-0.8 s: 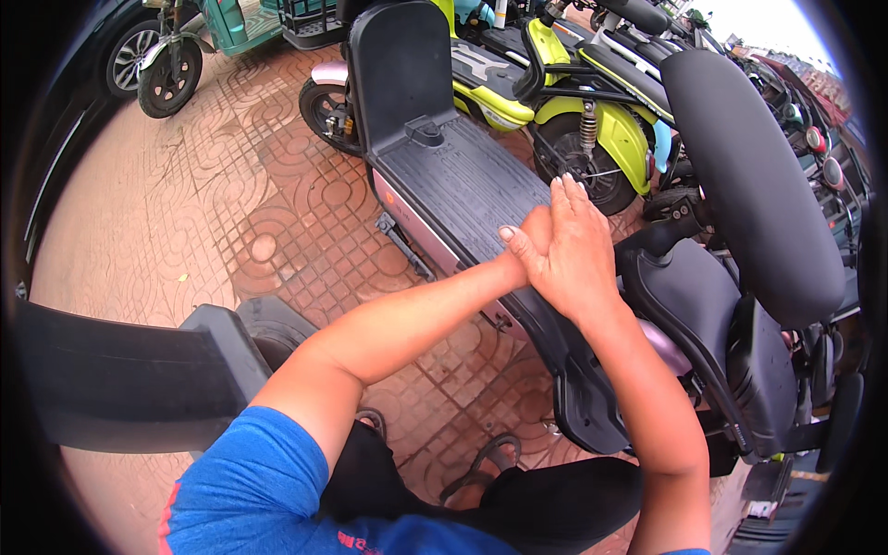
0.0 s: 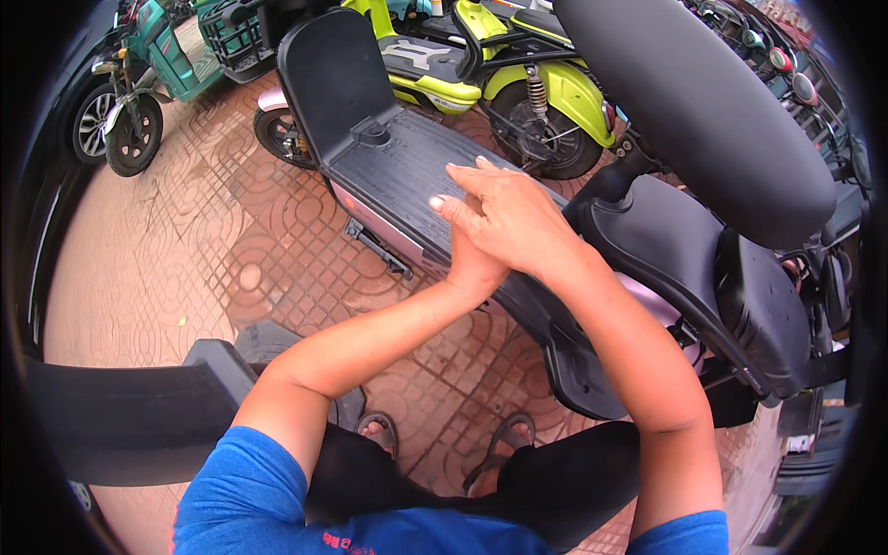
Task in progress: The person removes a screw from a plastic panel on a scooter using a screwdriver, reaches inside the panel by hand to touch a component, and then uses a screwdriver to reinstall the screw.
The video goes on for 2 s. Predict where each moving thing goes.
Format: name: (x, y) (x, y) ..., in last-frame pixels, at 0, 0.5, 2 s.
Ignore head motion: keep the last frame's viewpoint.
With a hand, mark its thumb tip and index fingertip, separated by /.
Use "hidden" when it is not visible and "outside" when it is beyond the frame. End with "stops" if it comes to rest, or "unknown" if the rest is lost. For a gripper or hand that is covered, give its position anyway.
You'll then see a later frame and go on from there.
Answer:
left hand: (526, 217)/(517, 190) (533, 215)/(520, 184) (463, 117)/(439, 141)
right hand: (441, 203)/(460, 170) (390, 179)/(416, 169) (456, 289)/(469, 245)

